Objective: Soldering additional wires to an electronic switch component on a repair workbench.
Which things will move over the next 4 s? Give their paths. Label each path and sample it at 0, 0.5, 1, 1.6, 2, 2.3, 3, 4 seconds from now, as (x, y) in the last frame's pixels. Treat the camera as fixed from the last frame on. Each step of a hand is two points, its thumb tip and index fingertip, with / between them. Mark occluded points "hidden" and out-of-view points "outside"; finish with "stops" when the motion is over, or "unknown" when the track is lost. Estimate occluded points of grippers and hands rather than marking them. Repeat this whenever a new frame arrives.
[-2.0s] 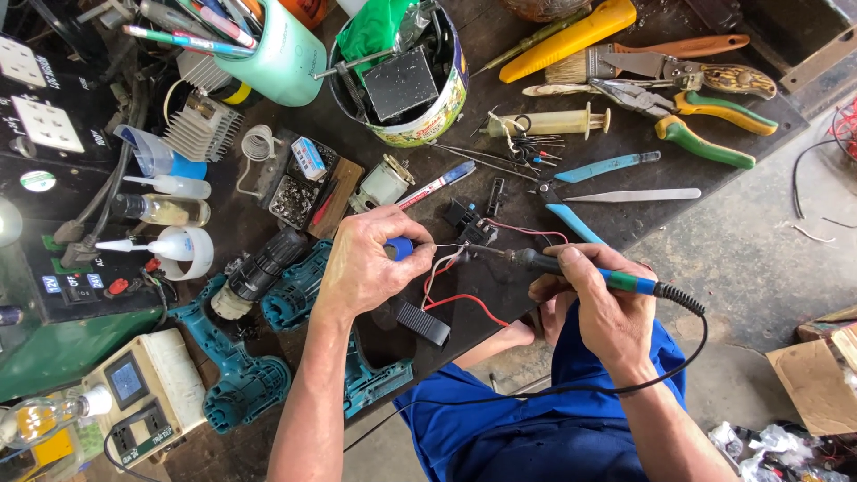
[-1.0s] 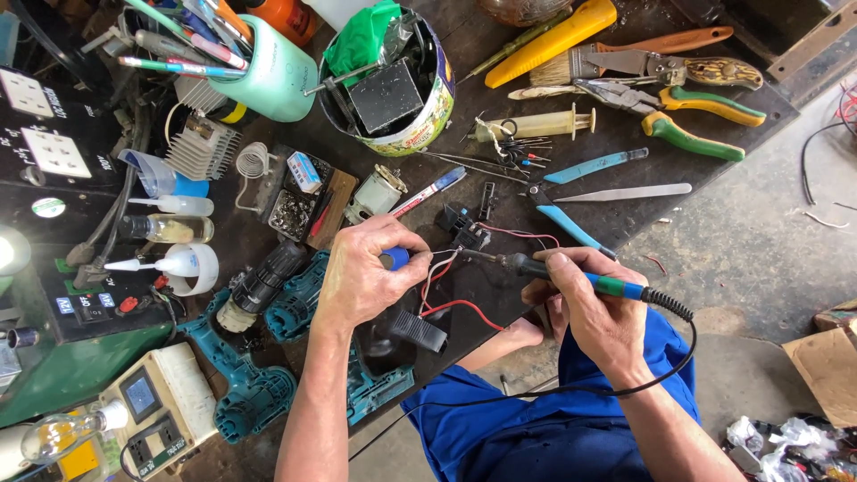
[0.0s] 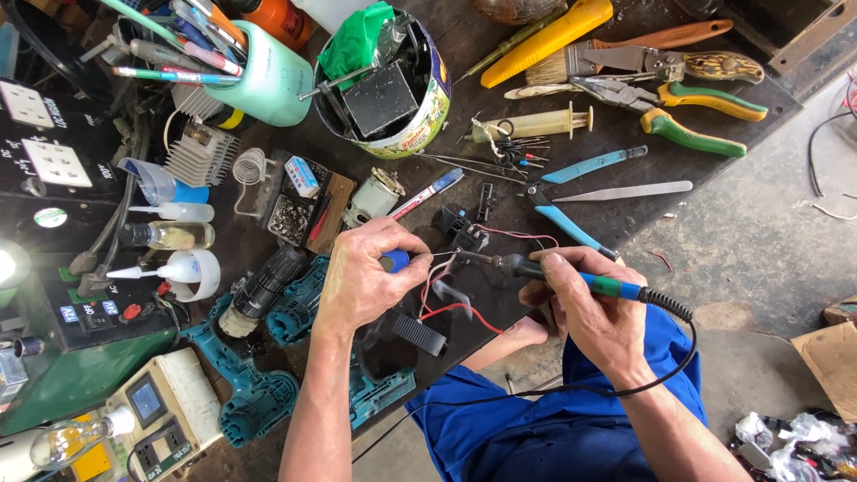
soldering iron with blue-green handle: (570, 277) (572, 276) (588, 278) (575, 279) (570, 277) (569, 275) (570, 276) (597, 245)
blue spool of solder wire: (394, 261) (396, 260) (389, 260) (399, 259) (398, 259) (399, 260) (403, 258) (384, 277)
left hand: (433, 257)/(428, 256) (437, 257)/(433, 256) (432, 256)/(429, 256) (438, 256)/(435, 256) (438, 256)/(435, 257) (438, 257)/(436, 258) (444, 254)/(441, 254) (415, 263)/(408, 261)
right hand: (544, 260)/(525, 260) (543, 261)/(525, 259) (560, 258)/(540, 257) (550, 257)/(530, 257) (540, 262)/(524, 263) (545, 258)/(528, 261) (543, 261)/(527, 262) (589, 285)/(590, 253)

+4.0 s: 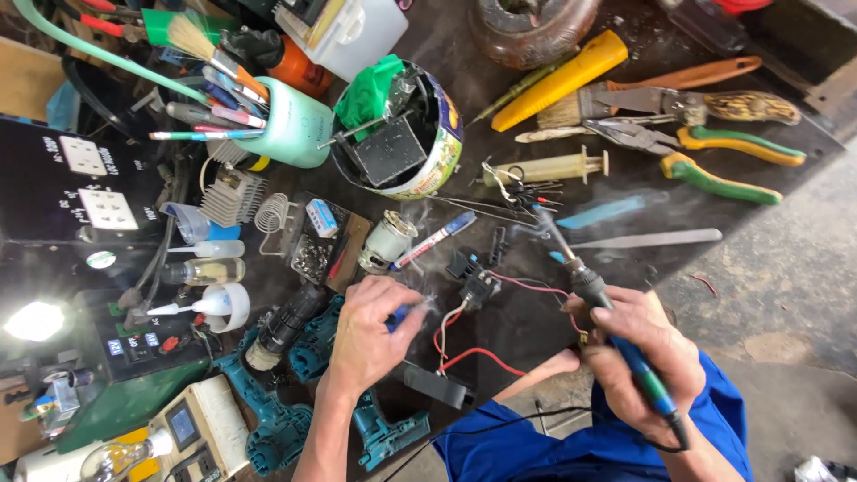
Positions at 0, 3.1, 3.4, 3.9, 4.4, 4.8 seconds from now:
soldering iron with blue-green handle: (605, 311) (211, 267) (253, 266) (270, 260) stops
blue spool of solder wire: (398, 317) (383, 306) stops
left hand: (426, 308)/(419, 306) outside/(434, 466) (453, 471)/(438, 453) outside/(482, 452) (488, 395)/(419, 347) (497, 393)/(427, 344)
right hand: (599, 349)/(601, 315) (212, 270)/(199, 262) (247, 278)/(233, 251) (308, 296)/(262, 236) (590, 443)/(593, 444) (566, 457)/(569, 445)

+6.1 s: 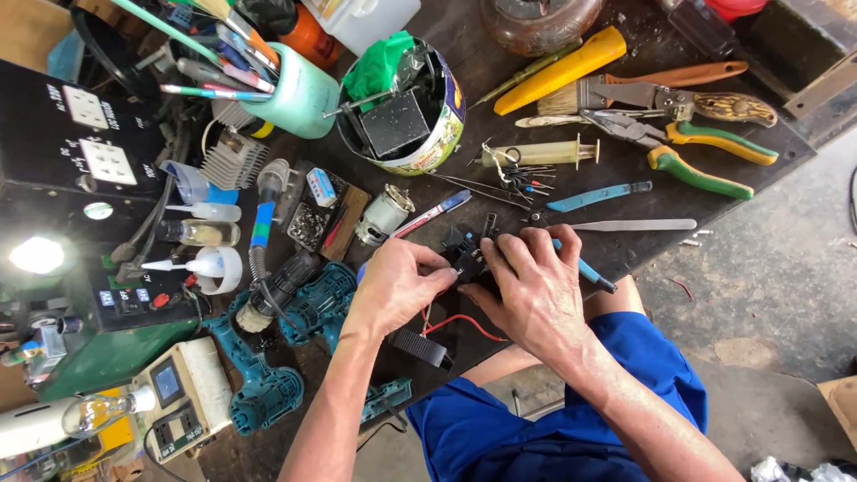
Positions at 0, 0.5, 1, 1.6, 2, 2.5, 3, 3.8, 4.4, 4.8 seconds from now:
black trigger switch with wires: (467, 258) (469, 258) (463, 254) (463, 261) (462, 261) (468, 257) (489, 296) (513, 310) stops
black battery pack: (420, 348) (420, 348) (420, 348) (420, 348) (420, 348) (411, 359) (396, 382) (395, 312) (408, 325) (415, 332)
left hand: (454, 278)/(454, 270) (454, 273)/(457, 268) (456, 274)/(453, 272) (456, 285)/(452, 285) (454, 278)/(452, 282) (455, 361)/(425, 321) (414, 404)/(395, 347) (402, 348)/(377, 308) (461, 272)/(445, 262) (438, 265)/(428, 265)
right hand: (474, 289)/(484, 245) (473, 294)/(483, 238) (469, 274)/(479, 236) (470, 290)/(479, 248) (465, 285)/(477, 244) (470, 294)/(483, 253) (506, 362)/(478, 245) (445, 237)/(448, 218) (649, 255)/(656, 251) (517, 370)/(520, 348)

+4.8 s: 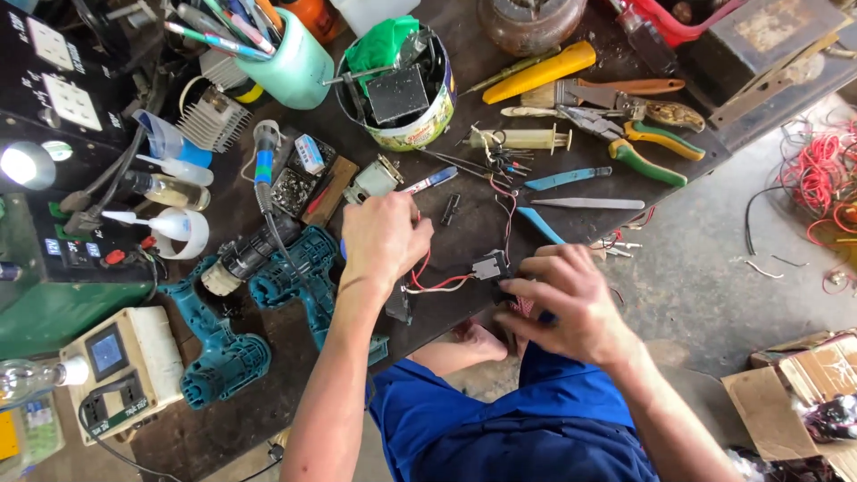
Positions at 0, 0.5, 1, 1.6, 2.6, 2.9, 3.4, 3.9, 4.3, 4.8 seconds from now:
soldering iron with blue-green handle: (264, 163) (264, 163) (264, 163) (264, 163) (264, 163) (264, 163) (256, 172) (569, 272) (561, 300) (554, 305)
black trigger switch with wires: (490, 270) (493, 271) (487, 273) (474, 277) (469, 269) (462, 267) (435, 275) (464, 269) (467, 261) (465, 259)
black battery pack: (399, 303) (399, 303) (399, 303) (451, 365) (488, 350) (489, 349) (485, 340) stops
left hand: (425, 227)/(413, 230) (451, 321)/(448, 276) (445, 308)/(440, 282) (443, 288)/(439, 273) (445, 279)/(449, 269) (432, 279)/(441, 272) (429, 275)/(432, 277) (434, 279)/(441, 275) (451, 273)/(452, 266) (453, 271)/(452, 264)
right hand: (499, 311)/(504, 288) (567, 260)/(576, 247) (478, 294)/(480, 270) (468, 278)/(465, 265) (484, 260)/(467, 251) (476, 272)/(465, 246) (193, 184)/(206, 161) (578, 299)/(589, 294) (596, 305)/(581, 296) (572, 301)/(576, 304)

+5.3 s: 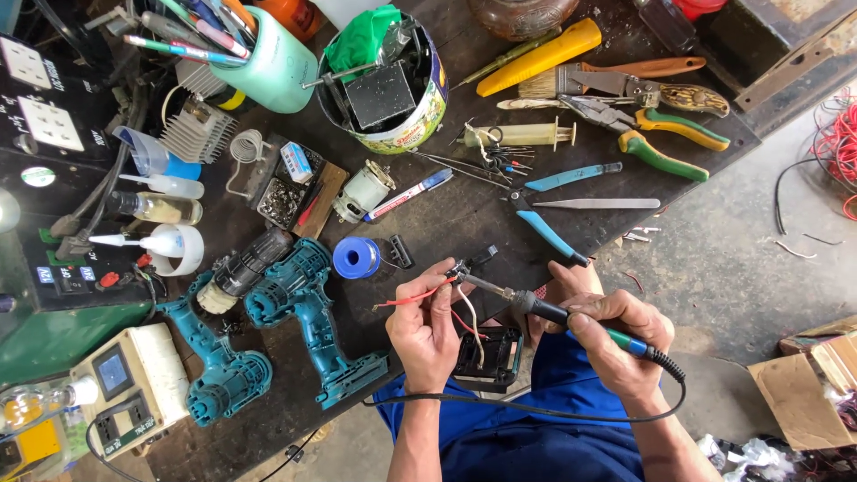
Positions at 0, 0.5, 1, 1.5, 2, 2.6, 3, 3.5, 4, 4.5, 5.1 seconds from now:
soldering iron with blue-green handle: (560, 316) (560, 324) (562, 324) (563, 324) (564, 324) (568, 289) (531, 305) (507, 284) (577, 417) (653, 411) (547, 303)
black trigger switch with wires: (462, 269) (462, 272) (461, 273) (462, 275) (462, 275) (449, 260) (445, 237) (418, 222) stops
black battery pack: (487, 356) (487, 358) (487, 360) (488, 360) (489, 360) (494, 350) (493, 350) (456, 332) (448, 333) stops
left hand: (446, 290)/(445, 282) (444, 292)/(444, 284) (445, 294)/(444, 286) (448, 296)/(447, 286) (448, 297)/(449, 288) (430, 289)/(433, 287) (439, 267)/(439, 263) (403, 243)/(401, 245) (568, 362)/(565, 365) (602, 361)/(600, 317) (398, 334)/(380, 370)
right hand: (573, 315)/(578, 316) (558, 329)/(565, 333) (560, 327)/(569, 329) (566, 329)/(571, 328) (567, 327)/(572, 330) (602, 355)/(559, 318) (480, 377)/(516, 344) (441, 353)/(487, 320) (548, 467)/(545, 402) (553, 426)/(616, 445) (486, 355)/(517, 345)

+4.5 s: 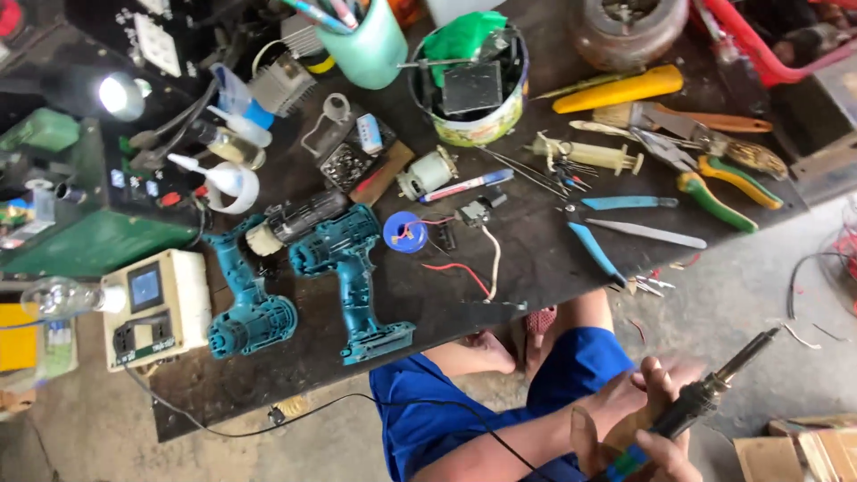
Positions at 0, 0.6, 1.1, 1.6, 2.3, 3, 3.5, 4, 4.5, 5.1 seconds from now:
soldering iron with blue-green handle: (676, 418) (589, 295) (549, 217) (499, 201) (512, 226) (517, 223) (512, 229) (511, 238) (524, 230) (529, 228)
black trigger switch with wires: (478, 210) (478, 210) (478, 210) (474, 212) (485, 240) (486, 253) (478, 256) (478, 258) (485, 260) (487, 257)
black battery pack: (485, 313) (485, 313) (485, 313) (485, 313) (489, 344) (460, 344) (464, 357) (502, 344) (456, 360) (441, 321)
left hand: (620, 377)/(625, 337) (450, 297)/(426, 325) (464, 255)/(443, 296) (465, 253)/(456, 286) (471, 272)/(460, 273) (450, 265)/(457, 265) (474, 290)/(484, 283) (501, 319)/(489, 308) (490, 324)/(493, 316) (485, 294)/(479, 286)
right hand: (579, 412)/(644, 432) (536, 328)/(572, 322) (524, 246)/(533, 224) (501, 234)/(491, 214) (504, 252)/(500, 244) (505, 256)/(507, 238) (510, 258)/(508, 246) (506, 266)/(498, 250) (507, 265)/(518, 251) (512, 261)/(523, 249)

